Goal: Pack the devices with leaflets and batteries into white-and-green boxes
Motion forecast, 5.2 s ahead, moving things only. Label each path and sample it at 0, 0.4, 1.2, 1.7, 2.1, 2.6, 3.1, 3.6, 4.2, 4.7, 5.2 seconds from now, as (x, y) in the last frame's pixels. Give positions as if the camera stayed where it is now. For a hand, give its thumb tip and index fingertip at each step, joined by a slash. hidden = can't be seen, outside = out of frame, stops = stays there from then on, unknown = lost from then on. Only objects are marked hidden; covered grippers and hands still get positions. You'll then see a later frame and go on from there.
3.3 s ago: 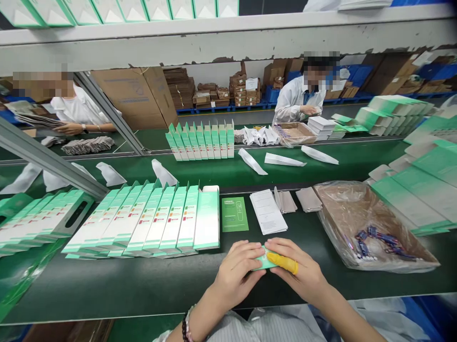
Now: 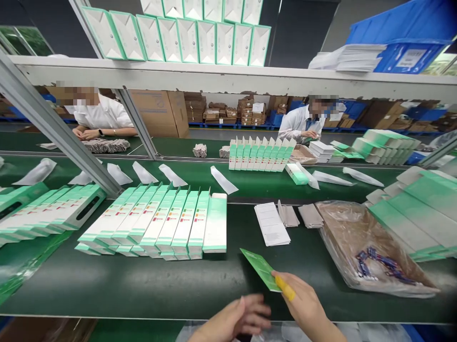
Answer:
green leaflet: (261, 270) (258, 290) (248, 269) (245, 267) (245, 268) (245, 266) (246, 261) (252, 260) (255, 264) (273, 252) (277, 255)
white folded leaflet: (272, 224) (272, 224) (263, 267) (261, 275) (261, 282) (261, 281) (261, 272) (267, 277) (268, 281) (256, 247) (260, 248)
small grey pouch: (288, 216) (288, 216) (288, 216) (288, 216) (288, 216) (288, 213) (285, 228) (269, 261) (271, 263) (261, 258) (264, 259)
device in white sleeve: (224, 180) (224, 180) (224, 180) (224, 180) (224, 180) (224, 180) (224, 180) (224, 180) (224, 180) (280, 170) (297, 172)
left hand: (247, 299)/(267, 308) (255, 290)/(254, 279) (253, 252)/(263, 252) (259, 263)/(254, 249) (258, 267)/(254, 256) (259, 265)/(255, 257) (259, 260)/(256, 248) (268, 255)/(265, 246) (272, 258)/(267, 247) (259, 255)/(258, 250) (261, 255)/(262, 244)
right hand: (284, 292)/(269, 282) (279, 250)/(272, 239) (274, 294)/(271, 300) (278, 268)/(273, 259) (285, 210)/(288, 201) (287, 216)/(292, 208) (288, 226)/(290, 213) (272, 259)/(272, 234) (269, 267)/(259, 237) (277, 172)/(280, 168) (290, 160)/(292, 165)

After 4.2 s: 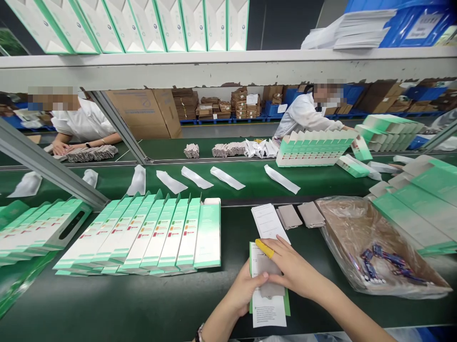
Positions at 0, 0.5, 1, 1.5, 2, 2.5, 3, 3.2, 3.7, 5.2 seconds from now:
green leaflet: (253, 277) (272, 261) (277, 267) (285, 312) (278, 312) (266, 271) (244, 273) (243, 269) (266, 259) (276, 263)
white folded leaflet: (268, 294) (255, 255) (257, 258) (288, 309) (279, 314) (253, 291) (251, 294) (250, 294) (271, 254) (264, 297)
small grey pouch: (270, 276) (259, 269) (262, 274) (285, 322) (275, 329) (254, 277) hidden hidden hidden hidden
device in white sleeve: (282, 180) (276, 168) (293, 172) (287, 294) (269, 298) (304, 277) (268, 302) (267, 299) (270, 274) (284, 270)
white-and-green box: (71, 225) (71, 225) (71, 225) (71, 225) (71, 225) (71, 225) (71, 225) (71, 225) (71, 225) (62, 202)
left hand: (271, 272)/(266, 256) (257, 269)/(257, 259) (258, 272)/(260, 255) (272, 319)/(292, 293) (266, 321)/(283, 293) (251, 270)/(243, 245) (250, 261)/(254, 251) (249, 258)/(254, 249) (273, 285)/(255, 243) (17, 230)/(6, 216)
right hand: (268, 281)/(256, 247) (273, 169)/(276, 165) (286, 157)/(288, 163) (264, 233)/(266, 229) (273, 261)/(262, 244) (294, 244)/(295, 219) (263, 264)/(259, 246) (263, 265)/(262, 245) (263, 265)/(268, 244) (277, 249)/(276, 237)

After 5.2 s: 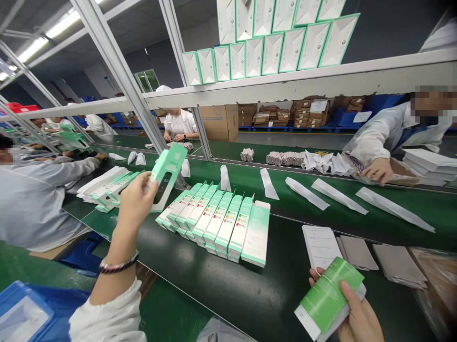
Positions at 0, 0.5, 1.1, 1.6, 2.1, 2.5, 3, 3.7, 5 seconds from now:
green leaflet: (331, 294) (339, 321) (412, 302) (420, 301) (350, 281) (326, 290) (311, 303) hidden hidden
white folded leaflet: (308, 323) (327, 329) outside (366, 337) hidden hidden hidden hidden hidden
device in white sleeve: (355, 297) (379, 312) outside outside (375, 285) (335, 279) (329, 293) (321, 311) hidden
white-and-green box: (168, 175) (214, 224) outside outside outside (317, 324) (320, 306) (329, 313) (338, 299)
blue battery pack: hidden hidden hidden hidden hidden hidden hidden outside (327, 302)
right hand: (336, 278)/(334, 267) (354, 299)/(330, 283) (456, 286)/(417, 260) (439, 278)/(405, 256) (357, 277)/(345, 251) (326, 304)/(328, 260) (333, 331)/(310, 306) outside (333, 298)/(330, 276)

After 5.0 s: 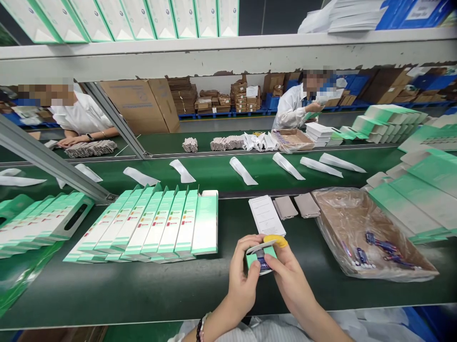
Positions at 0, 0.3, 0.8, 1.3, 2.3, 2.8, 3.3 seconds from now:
white-and-green box: (261, 259) (265, 267) (264, 266) (265, 259) (247, 160) (257, 158) (257, 158)
white folded leaflet: (266, 216) (266, 216) (266, 216) (266, 216) (266, 216) (260, 213) (254, 253)
left hand: (257, 260)/(261, 247) (269, 301)/(261, 272) (265, 276)/(261, 270) (262, 276)/(265, 273) unknown
right hand: (267, 254)/(264, 238) (279, 267)/(266, 252) (276, 268)/(268, 258) (279, 273)/(268, 257) (251, 160)/(250, 162) (271, 245)/(262, 230) (268, 272)/(263, 271)

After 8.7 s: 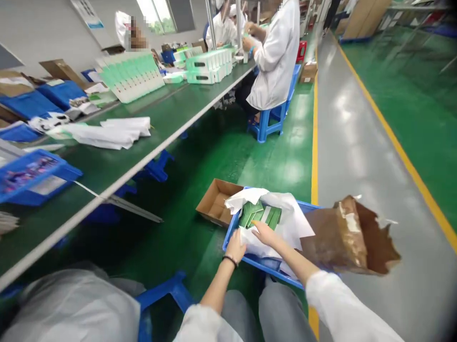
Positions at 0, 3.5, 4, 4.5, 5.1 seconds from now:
bundle of green leaflets: (256, 220) (259, 239) (261, 240) (262, 240) (258, 237)
left hand: (249, 246)/(247, 236) (251, 241)/(249, 237) (257, 246)/(254, 241) (260, 246)/(257, 242) (260, 239)/(253, 233)
right hand: (253, 236)/(252, 228) (265, 241)/(266, 237) (265, 242)/(266, 237) (266, 242)/(267, 237) (265, 239)/(263, 233)

